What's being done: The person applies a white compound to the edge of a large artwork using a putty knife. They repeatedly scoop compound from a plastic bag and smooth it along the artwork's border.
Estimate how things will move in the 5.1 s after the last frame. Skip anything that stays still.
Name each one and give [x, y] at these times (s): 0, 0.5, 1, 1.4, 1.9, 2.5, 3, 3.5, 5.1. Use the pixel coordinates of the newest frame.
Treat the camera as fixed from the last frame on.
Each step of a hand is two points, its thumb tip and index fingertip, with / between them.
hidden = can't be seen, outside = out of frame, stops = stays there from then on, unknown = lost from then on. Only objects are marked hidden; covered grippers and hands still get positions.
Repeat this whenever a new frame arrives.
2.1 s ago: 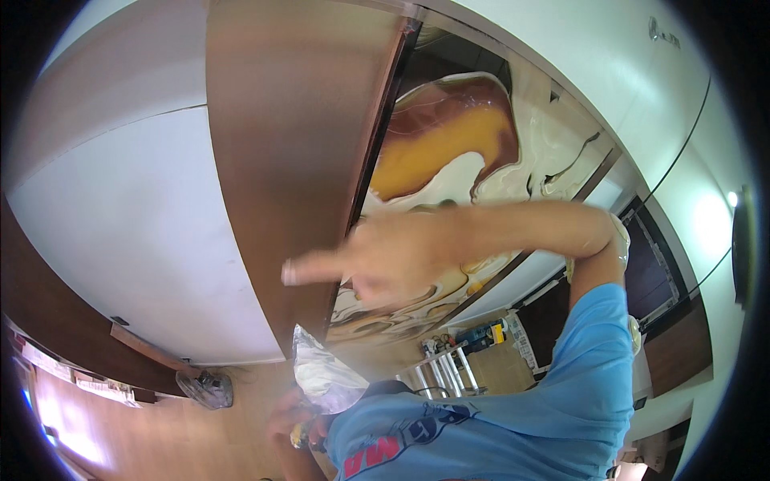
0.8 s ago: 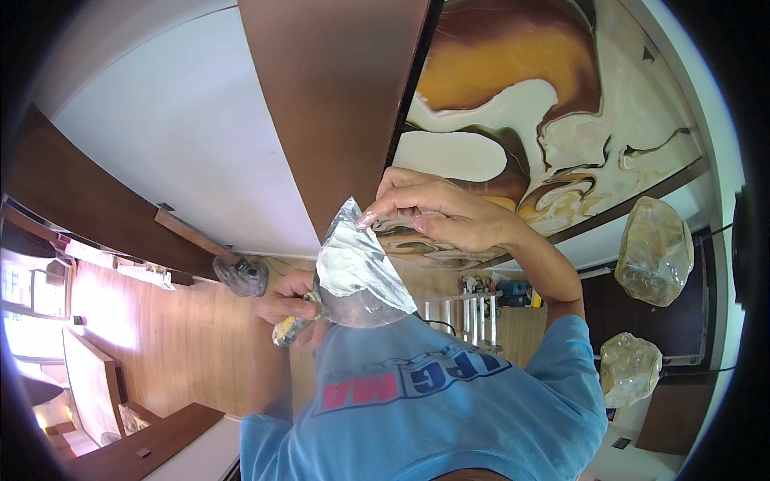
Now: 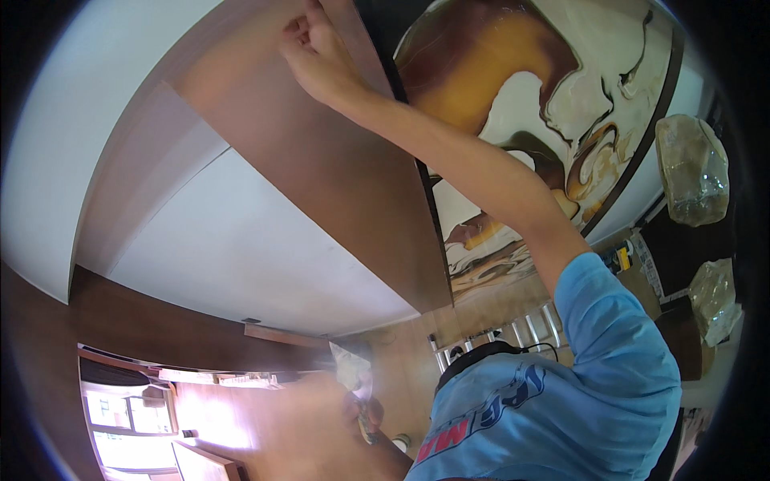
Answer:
left hand: [350, 407]/[368, 404] [342, 409]/[357, 398] [344, 405]/[359, 398] [347, 407]/[363, 399] [350, 409]/[366, 401] [354, 405]/[370, 396] [355, 404]/[368, 397] [365, 402]/[376, 398] [367, 392]/[375, 384]
right hand: [283, 46]/outside [285, 13]/outside [260, 40]/outside [269, 24]/outside [281, 20]/outside [252, 59]/[285, 18] [201, 125]/[211, 59] [279, 19]/outside [218, 59]/outside

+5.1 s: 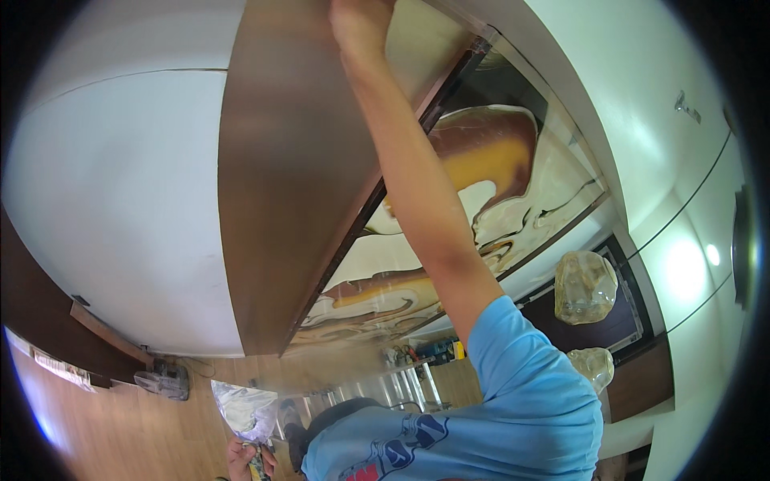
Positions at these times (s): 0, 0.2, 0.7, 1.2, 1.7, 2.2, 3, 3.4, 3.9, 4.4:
putty knife with yellow handle: [249, 424] [248, 424] [257, 427] [223, 425] [234, 428] [240, 430] [268, 396] [332, 367] [406, 354] [438, 362]
left hand: [244, 436]/[250, 428] [243, 438]/[249, 432] [245, 439]/[251, 437] [213, 438]/[215, 444] [234, 443]/[236, 439] [241, 445]/[241, 429] [268, 413]/[279, 409] [333, 384]/[335, 382] [399, 364]/[400, 357] [433, 383]/[429, 379]
right hand: outside outside [276, 368]/[200, 358] [377, 197]/[363, 138] [444, 60]/[471, 21] [445, 64]/[456, 55] [377, 365]/[365, 360] [403, 364]/[391, 351] [463, 322]/[445, 314] [513, 313]/[479, 308]

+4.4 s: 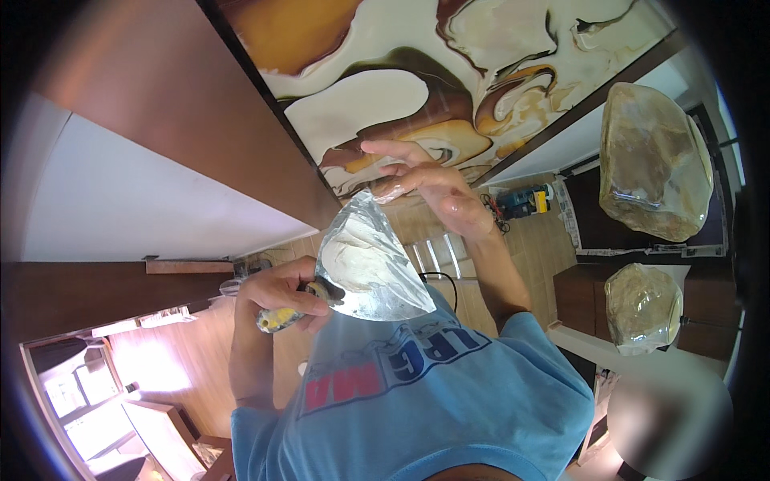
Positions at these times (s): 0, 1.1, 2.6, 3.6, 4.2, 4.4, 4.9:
putty knife with yellow handle: [349, 274] [333, 275] [322, 279] [307, 271] [227, 287] [221, 301] [227, 303]
left hand: [321, 310]/[337, 298] [281, 305]/[328, 292] [271, 309]/[325, 292] [258, 296]/[309, 286] [206, 317]/[234, 301] [203, 327]/[226, 311] [205, 345]/[248, 328]
right hand: [455, 208]/[386, 198] [462, 254]/[369, 221] [402, 280]/[319, 225] [403, 228]/[328, 241] unknown

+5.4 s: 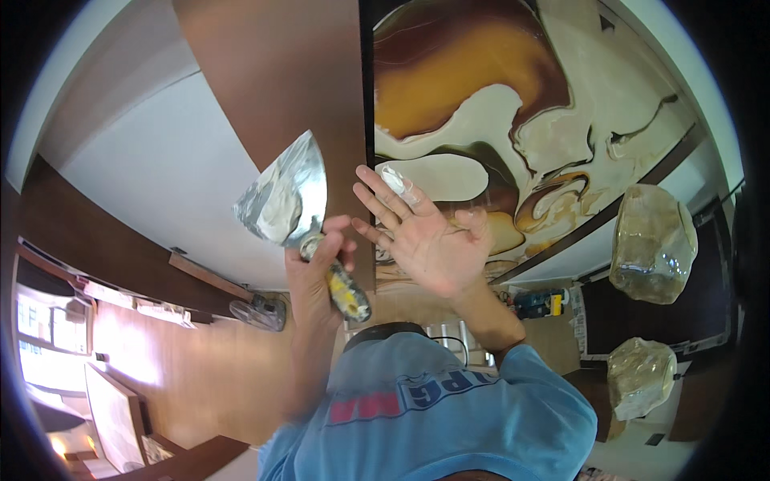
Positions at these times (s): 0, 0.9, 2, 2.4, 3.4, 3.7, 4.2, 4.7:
putty knife with yellow handle: [297, 214] [310, 212] [377, 297] [378, 299] [285, 309] [275, 312] [277, 312] [268, 315]
left hand: [331, 232]/[325, 218] [361, 230]/[354, 219] [329, 360]/[363, 335] [322, 351]/[370, 326] [245, 347]/[283, 350] [243, 336]/[275, 320] [249, 336]/[278, 326] [241, 339]/[268, 324]
right hand: [474, 211]/[378, 170] [465, 226]/[384, 182] [503, 223]/[418, 220] [475, 228]/[405, 250] [536, 6]/outside outside outside outside

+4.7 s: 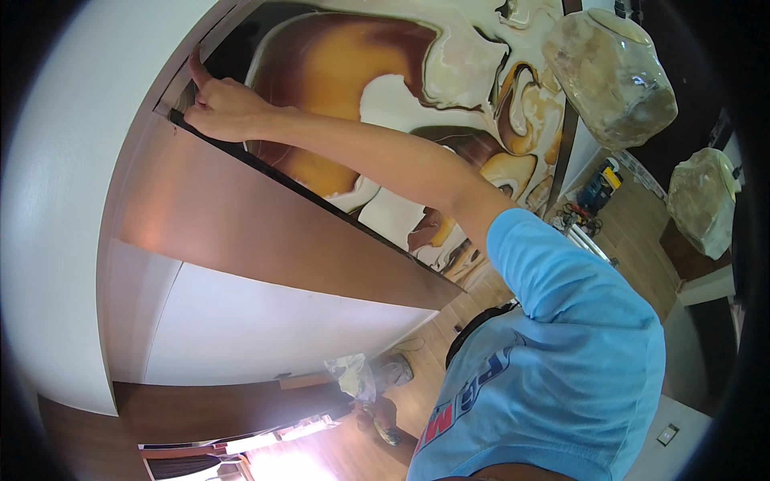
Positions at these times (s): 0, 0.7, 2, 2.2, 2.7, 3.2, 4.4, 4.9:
putty knife with yellow handle: [360, 387] [366, 379] [400, 354] [395, 354] [384, 358] [393, 353] [353, 391] [354, 394]
left hand: [349, 417]/[365, 393] [354, 411]/[372, 384] [371, 402]/[413, 371] [371, 401]/[411, 365] [361, 408]/[399, 372] [365, 397]/[402, 378] [340, 420]/[359, 388] [342, 423]/[361, 393]
right hand: [198, 105]/[212, 43] [214, 57]/[246, 3] [406, 297]/[389, 326] [406, 273]/[382, 318] [409, 295]/[365, 316] [389, 296]/[376, 324] [263, 19]/outside [206, 72]/[229, 52]

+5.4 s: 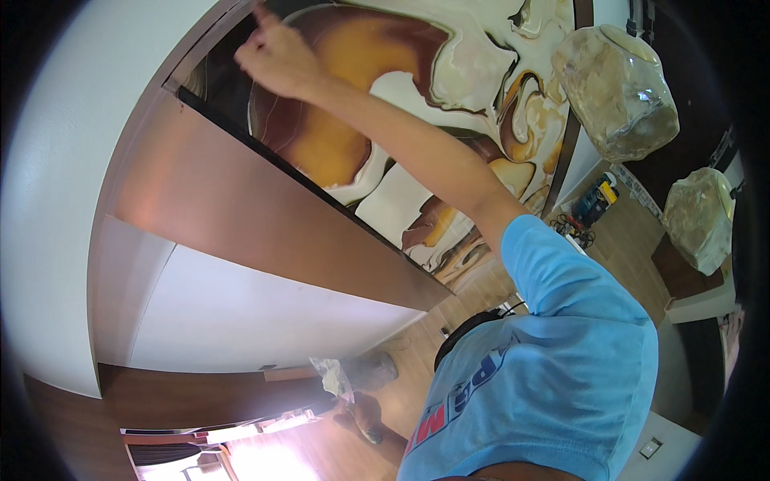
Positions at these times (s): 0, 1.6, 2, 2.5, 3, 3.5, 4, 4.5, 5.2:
putty knife with yellow handle: [340, 388] [379, 357] [378, 345] [370, 350] [376, 348] [361, 346] [346, 373] [342, 384] [340, 390]
left hand: [328, 419]/[349, 387] [351, 402]/[390, 382] [342, 379]/[387, 355] [339, 394]/[383, 362] [343, 385]/[388, 357] [337, 378]/[371, 359] [326, 401]/[358, 380] [325, 412]/[350, 399] [324, 417]/[346, 396]
right hand: [239, 54]/[259, 16] [391, 299]/[354, 311] [421, 302]/[385, 325] [418, 319]/[352, 312] [383, 279]/[363, 306] [352, 164]/[314, 194] [273, 20]/outside [240, 30]/outside [220, 73]/[242, 20]

